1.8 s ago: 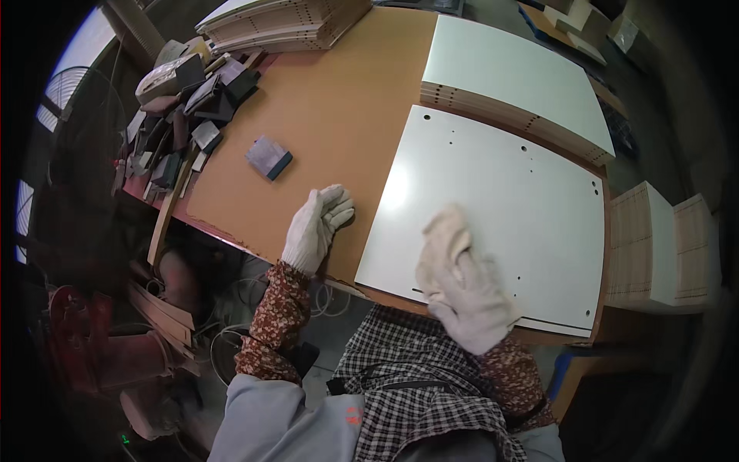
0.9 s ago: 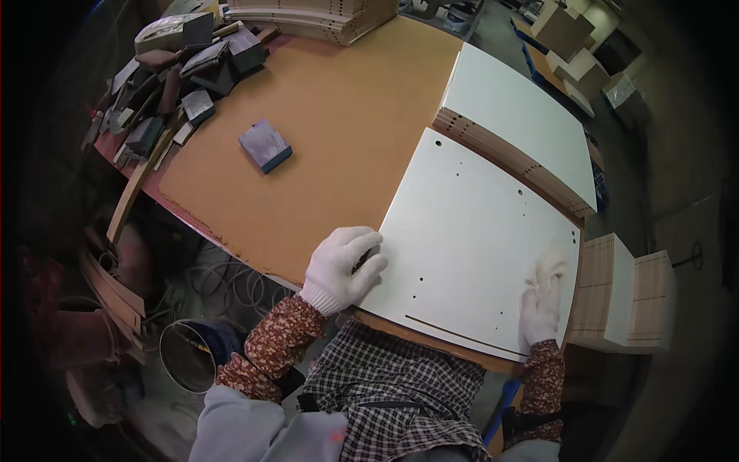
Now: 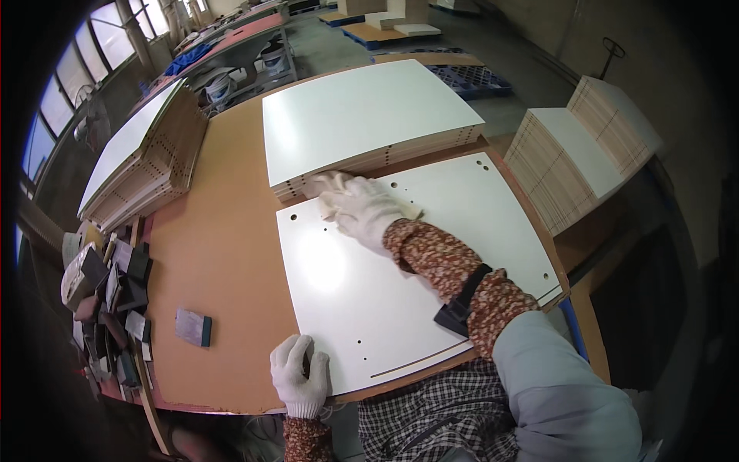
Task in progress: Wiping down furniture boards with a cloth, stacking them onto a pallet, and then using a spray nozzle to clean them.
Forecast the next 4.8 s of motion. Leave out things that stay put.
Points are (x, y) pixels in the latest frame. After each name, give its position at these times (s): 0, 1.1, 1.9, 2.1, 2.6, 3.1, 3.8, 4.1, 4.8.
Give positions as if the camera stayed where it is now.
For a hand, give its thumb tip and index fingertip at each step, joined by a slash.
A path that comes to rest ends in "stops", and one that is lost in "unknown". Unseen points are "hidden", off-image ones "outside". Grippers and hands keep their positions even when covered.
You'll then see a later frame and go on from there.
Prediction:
cream wiping cloth: (336, 194) (515, 243) (538, 251) (490, 267) (519, 257) (388, 355) (159, 326) stops
left hand: (319, 356)/(306, 341) (323, 346)/(310, 332) (301, 346)/(294, 334) (299, 349)/(293, 338) (324, 361)/(306, 345) (407, 383)/(402, 367) (308, 355)/(267, 337) (359, 354)/(322, 345) (360, 348)/(338, 339)
right hand: (342, 221)/(335, 201) (517, 273)/(518, 240) (537, 290)/(542, 268) (499, 315)/(502, 290) (518, 299)/(522, 276) (420, 396)/(405, 354) (549, 270)/(554, 257) (550, 255)/(553, 245) (552, 217)/(556, 207)

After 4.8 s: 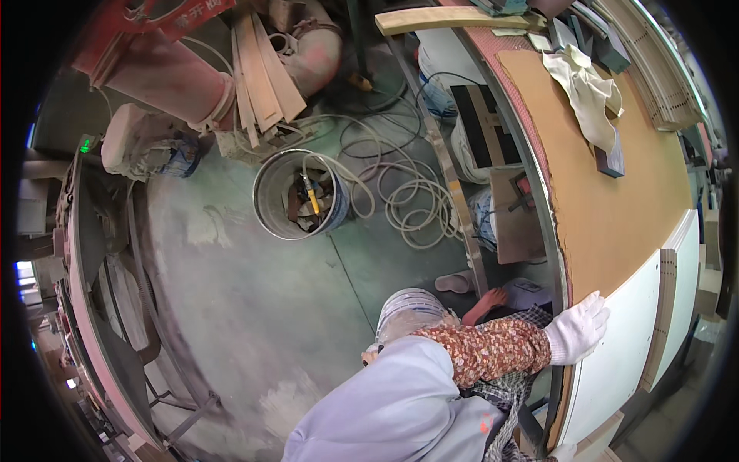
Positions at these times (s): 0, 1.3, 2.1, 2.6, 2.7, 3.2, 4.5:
white drilled furniture board: (614, 352) (614, 352) (614, 352) (605, 366) (604, 366) (586, 371) (636, 356)
left hand: (593, 343)/(600, 322) (581, 322)/(594, 317) (574, 314)/(591, 297) (576, 296)/(579, 267) (573, 296)/(572, 269) (530, 316)/(517, 294) (657, 261)/(636, 270)
right hand: (574, 439)/(575, 441) (555, 442)/(553, 443) (555, 443)/(555, 443) (553, 444)/(555, 445) (553, 444)/(554, 445) (545, 448)/(532, 446) (606, 422)/(602, 417)

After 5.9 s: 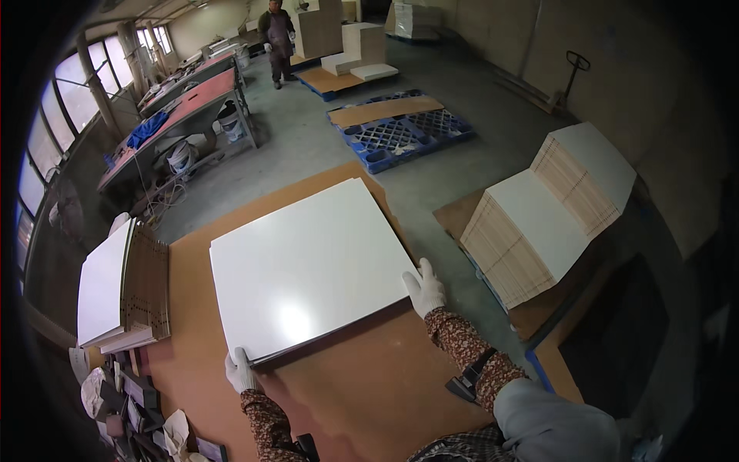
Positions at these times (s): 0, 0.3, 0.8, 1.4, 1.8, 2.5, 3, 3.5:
white drilled furniture board: (309, 271) (309, 269) (310, 273) (369, 347) (371, 346) (389, 373) (368, 374) (424, 389)
thick stack of white boards: (312, 278) (312, 278) (310, 280) (370, 352) (371, 351) (388, 374) (368, 367) (437, 374)
left hand: (235, 351)/(232, 350) (237, 339)/(236, 342) (247, 346)/(247, 354) (304, 409)/(298, 417) (284, 356)/(281, 362) (274, 366)/(285, 368) (224, 400)/(237, 386) (232, 443)/(211, 398)
right hand: (407, 275)/(423, 263) (404, 267)/(414, 264) (418, 271)/(425, 270) (487, 337)/(490, 342) (475, 300)/(479, 299) (458, 302)/(463, 307) (492, 306)/(487, 292) (471, 365)/(460, 330)

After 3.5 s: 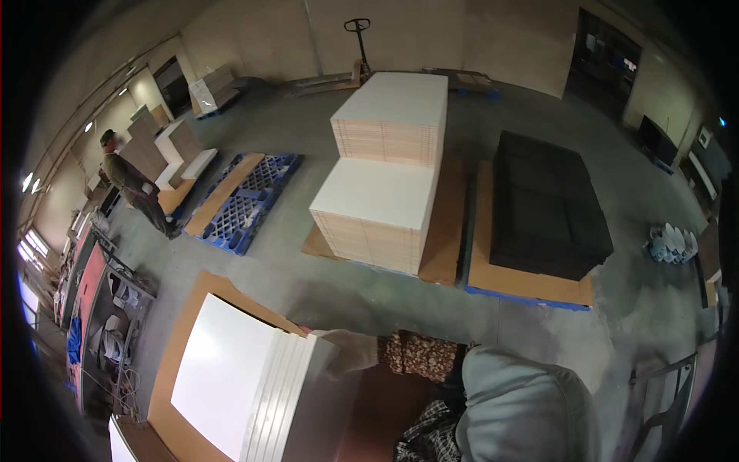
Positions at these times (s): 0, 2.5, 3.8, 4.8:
white drilled furniture board: (318, 410) (333, 454) (367, 417) (431, 282)
thick stack of white boards: (294, 398) (309, 454) (344, 417) (425, 272)
left hand: outside outside outside (336, 357)/(344, 352)
right hand: (323, 376)/(301, 355) (341, 340)/(337, 327) (385, 308)/(387, 293) (492, 244)/(494, 231)

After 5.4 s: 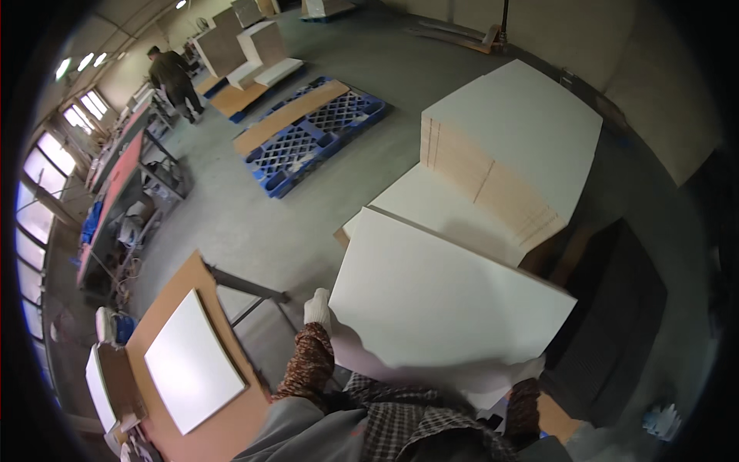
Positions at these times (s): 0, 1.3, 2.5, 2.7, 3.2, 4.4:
white drilled furniture board: (439, 306) (417, 268) (424, 229) (429, 224) (426, 224) (433, 233)
thick stack of white boards: (439, 306) (416, 273) (424, 234) (429, 229) (426, 229) (431, 237)
left hand: (324, 287)/(330, 297) (313, 268)/(318, 283) (354, 217)/(352, 230) (364, 218)/(365, 228) (371, 218)/(373, 229) (345, 232)/(339, 245)
right hand: (534, 347)/(532, 341) (473, 361)/(454, 357) (489, 342)/(470, 342) (498, 328)/(478, 323) (450, 335)/(455, 331) (478, 326)/(475, 337)

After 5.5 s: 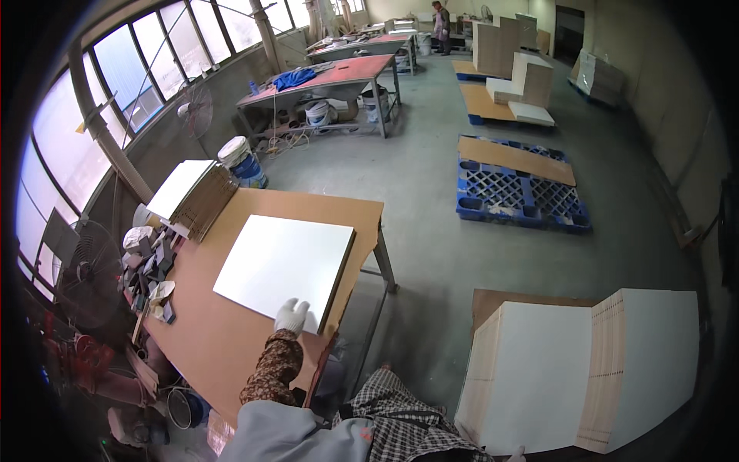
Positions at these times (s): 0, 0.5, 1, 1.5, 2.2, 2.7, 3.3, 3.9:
pair of white boards: (285, 269) (294, 271) (296, 274) (310, 271) (346, 293) (347, 285) (356, 284) (372, 283)
left hand: (306, 304)/(295, 300) (254, 289)/(237, 287) (239, 280)/(223, 283) (254, 294)/(238, 296) (293, 339)/(274, 343) (295, 316)/(277, 318) (290, 299)/(280, 310) (292, 298)/(288, 309)
right hand: (518, 447)/(508, 452) (526, 396)/(541, 400) (432, 350)/(449, 344) (378, 306)/(389, 309) (432, 294)/(435, 302) (422, 271)/(432, 280) (449, 290)/(448, 302) (480, 298)/(475, 312)

